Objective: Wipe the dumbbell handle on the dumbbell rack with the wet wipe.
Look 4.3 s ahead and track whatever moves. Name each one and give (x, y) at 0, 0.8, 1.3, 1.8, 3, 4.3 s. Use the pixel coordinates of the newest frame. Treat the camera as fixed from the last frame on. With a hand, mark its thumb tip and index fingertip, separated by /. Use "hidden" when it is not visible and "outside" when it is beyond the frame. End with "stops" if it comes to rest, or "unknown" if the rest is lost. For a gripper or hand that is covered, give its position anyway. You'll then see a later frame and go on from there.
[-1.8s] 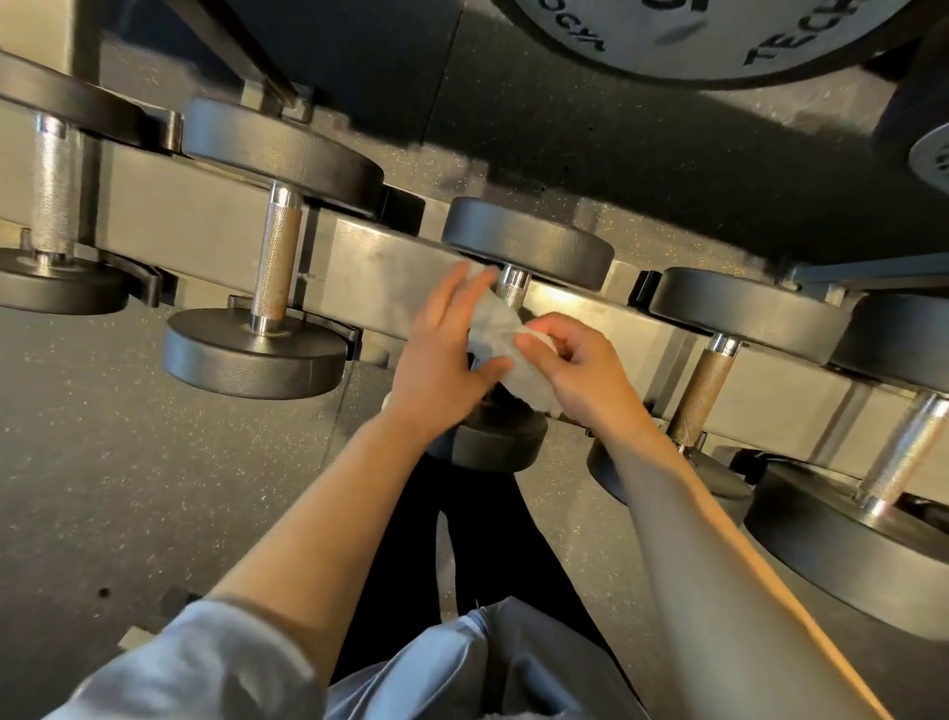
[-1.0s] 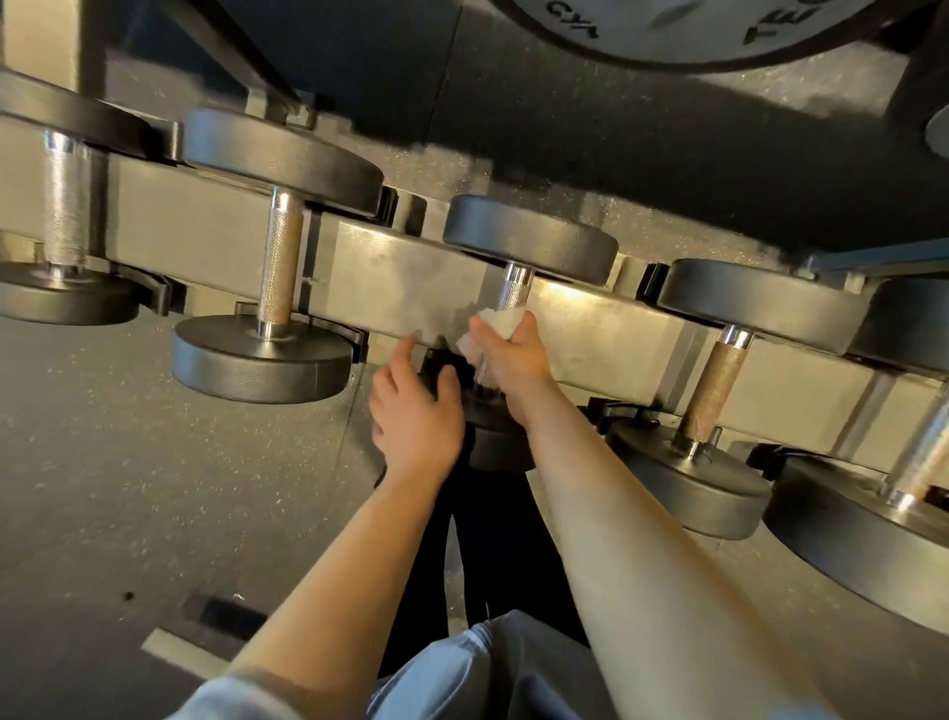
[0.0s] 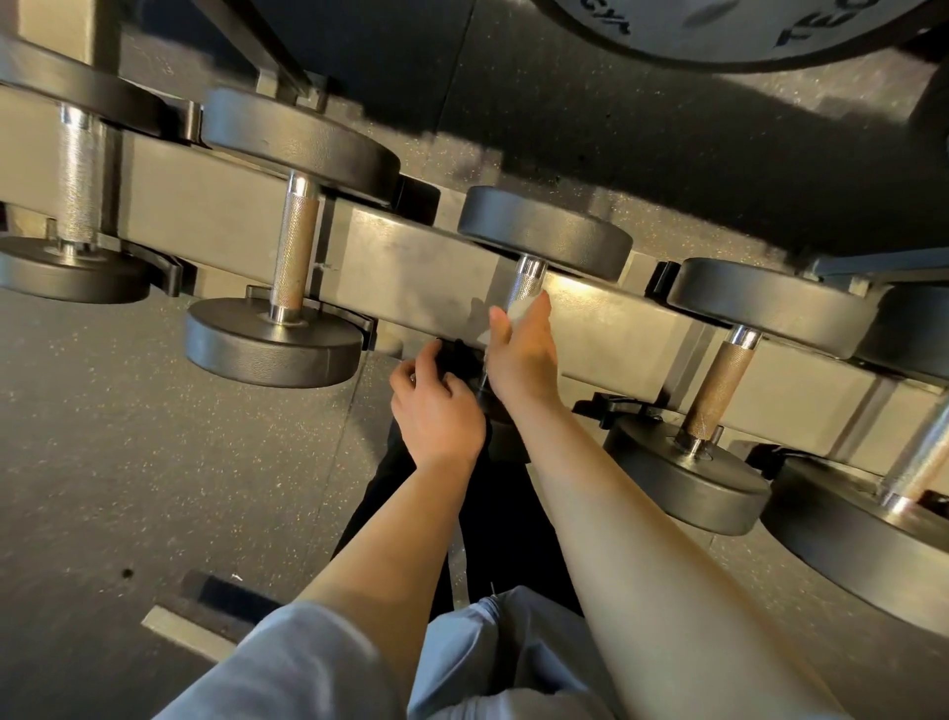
white wet wipe: (515, 310) (526, 292) (533, 297) (496, 297) (532, 271) (512, 266)
right hand: (491, 305)/(528, 288) (494, 295)/(518, 280) (530, 314)/(538, 275) (510, 255)/(512, 270) (520, 271)/(529, 274) (504, 256)/(534, 268)

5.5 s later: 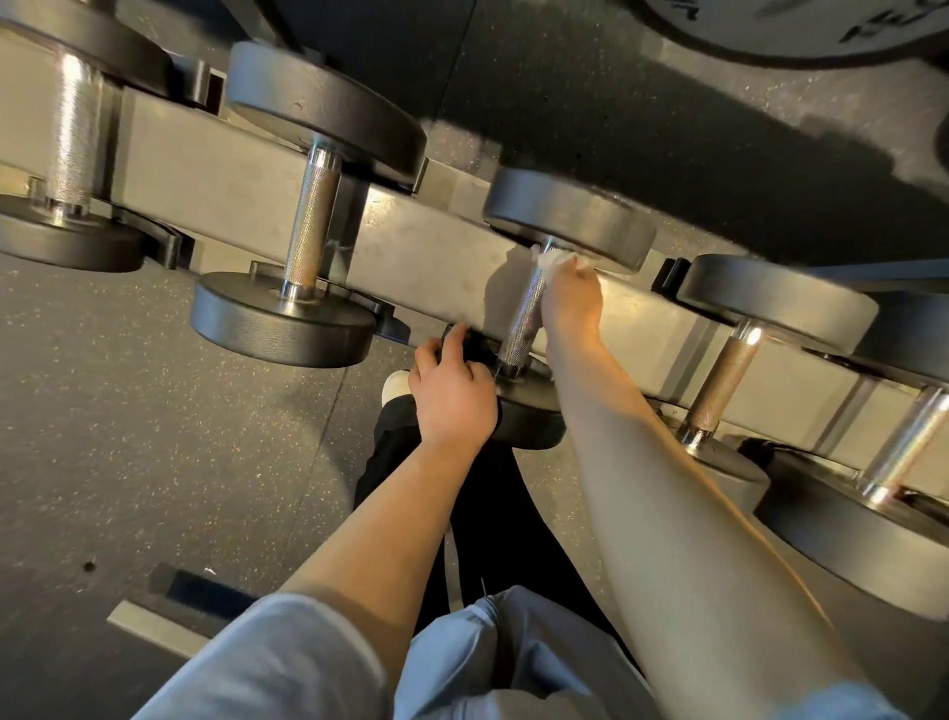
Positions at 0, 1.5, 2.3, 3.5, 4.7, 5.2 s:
white wet wipe: (553, 263) (510, 381) (544, 380) (534, 320) (537, 290) (525, 295)
left hand: (468, 361)/(457, 319) (440, 358)/(429, 336) (438, 357)/(434, 339) stops
right hand: (567, 263)/(542, 269) (536, 380)/(502, 373) (563, 395)/(541, 399) (509, 317)/(526, 305) (532, 308)/(539, 247) (537, 290)/(531, 253)

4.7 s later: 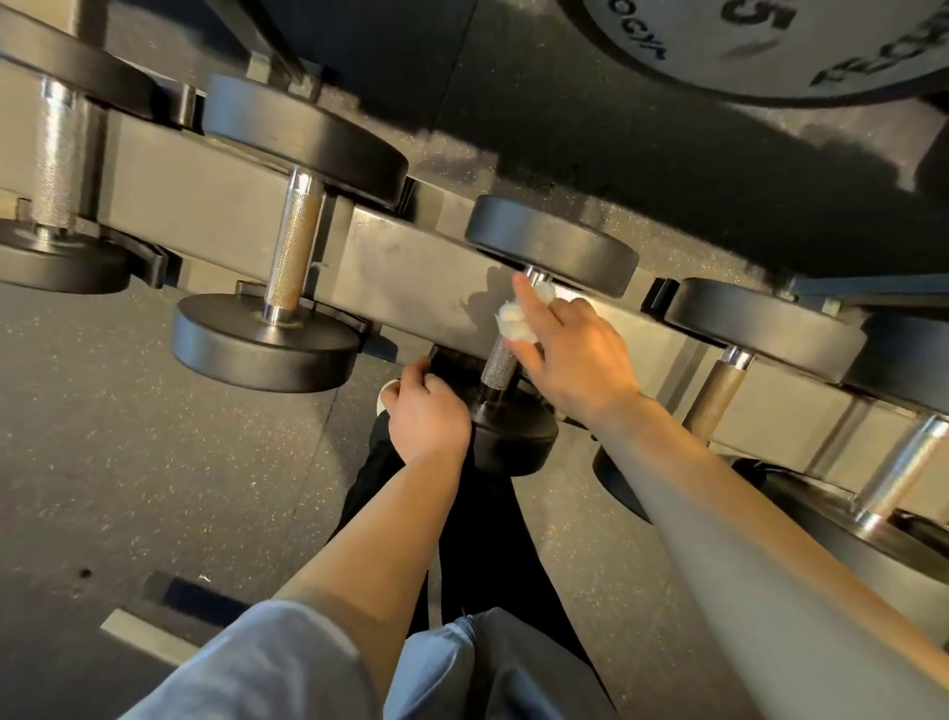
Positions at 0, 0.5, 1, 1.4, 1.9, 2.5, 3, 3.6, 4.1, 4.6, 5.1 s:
white wet wipe: (520, 315) (508, 321) (479, 365) (513, 288) (493, 358) (504, 369) (531, 329) (534, 326) (539, 310) (548, 314) (526, 364)
left hand: (420, 376)/(423, 357) (420, 378)/(424, 358) (420, 379)/(424, 358) (420, 379)/(426, 357) (423, 381)/(424, 356) (424, 381)/(423, 354) (425, 379)/(419, 353) (526, 457)/(433, 368) (526, 456)/(438, 359) stops
right hand: (514, 333)/(522, 271) (520, 315)/(514, 277) (502, 365)/(498, 366) (533, 305)/(522, 284) (499, 360)/(470, 354) (500, 393)/(475, 379) (541, 327)/(536, 332) (539, 324)/(537, 332) (552, 306)/(545, 307) (557, 306)/(566, 298) (540, 339)/(523, 345)

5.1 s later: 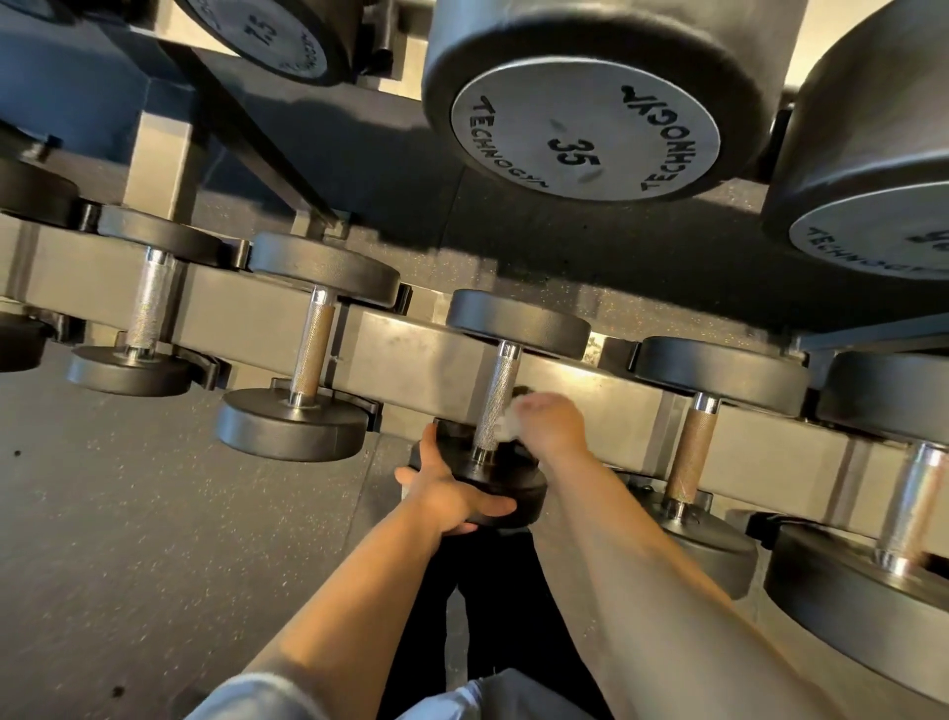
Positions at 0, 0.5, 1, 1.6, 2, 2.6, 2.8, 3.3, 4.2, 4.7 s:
white wet wipe: (507, 425) (500, 426) (515, 389) (398, 370) (294, 361) (311, 338) (327, 341) (318, 308) (307, 301) (314, 295)
left hand: (513, 508)/(435, 423) (511, 503)/(427, 426) (507, 505)/(434, 427) (295, 418)/(287, 409) (165, 369)/(153, 362) (229, 350)/(235, 349) (242, 363)/(219, 358) (244, 386)/(233, 387) stops
right hand: (517, 401)/(503, 407) (499, 432)/(503, 426) (508, 401)/(497, 402) (390, 373)/(400, 370) (283, 368)/(309, 366) (305, 320)/(325, 333) (324, 324)/(343, 334) (326, 307)/(321, 300) (283, 290)/(328, 298) (322, 297)/(322, 308)

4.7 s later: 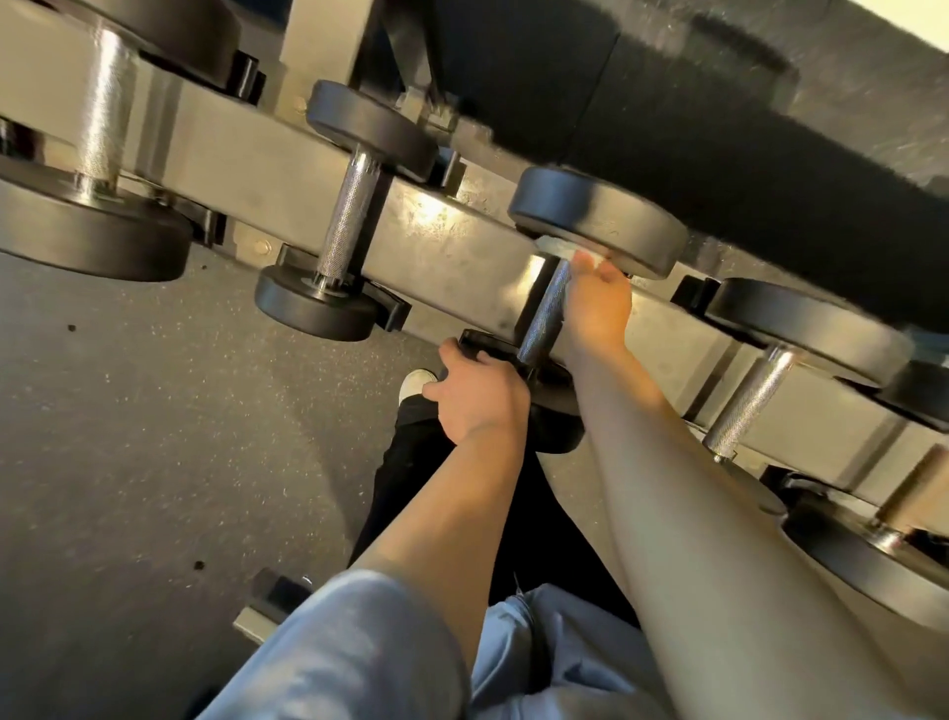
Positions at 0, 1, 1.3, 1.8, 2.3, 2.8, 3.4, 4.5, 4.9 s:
white wet wipe: (564, 251) (565, 270) (577, 252) (579, 276) (588, 297) (587, 289) (535, 337) (550, 375) (550, 374)
left hand: (478, 354)/(450, 343) (477, 355)/(449, 341) (476, 354)/(448, 341) (478, 352)/(451, 343) (477, 353)/(449, 344) (475, 353)/(449, 342) (477, 355)/(448, 344) (466, 345)/(450, 341) (459, 348)/(449, 344)
right hand: (580, 257)/(565, 266) (566, 243)/(573, 276) (556, 241)/(564, 265) (557, 246)/(548, 259) (585, 270)/(576, 279) (586, 271)/(566, 262) (540, 333)/(523, 326) (559, 392)/(539, 386) (511, 357)/(499, 366)

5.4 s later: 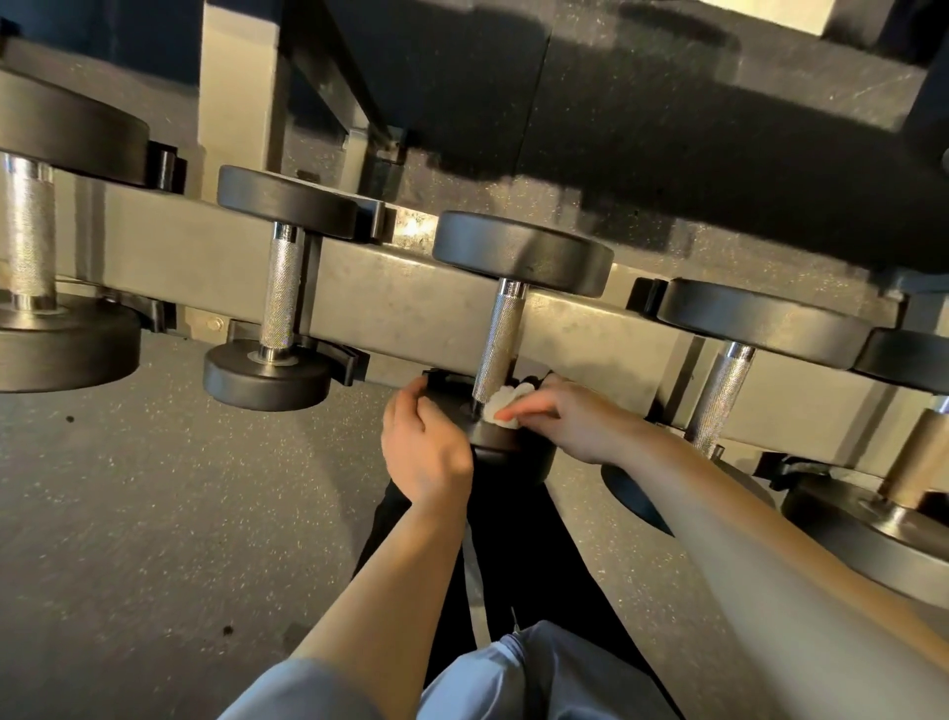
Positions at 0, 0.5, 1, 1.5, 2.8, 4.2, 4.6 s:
white wet wipe: (507, 404) (511, 397) (492, 412) (474, 406) (523, 322) (530, 317) (507, 401)
right hand: (516, 417)/(494, 414) (513, 406)/(500, 420) (500, 420)/(475, 414) (478, 416)/(479, 435) (518, 319)/(525, 327) (515, 317)/(518, 308) (500, 409)/(498, 408)

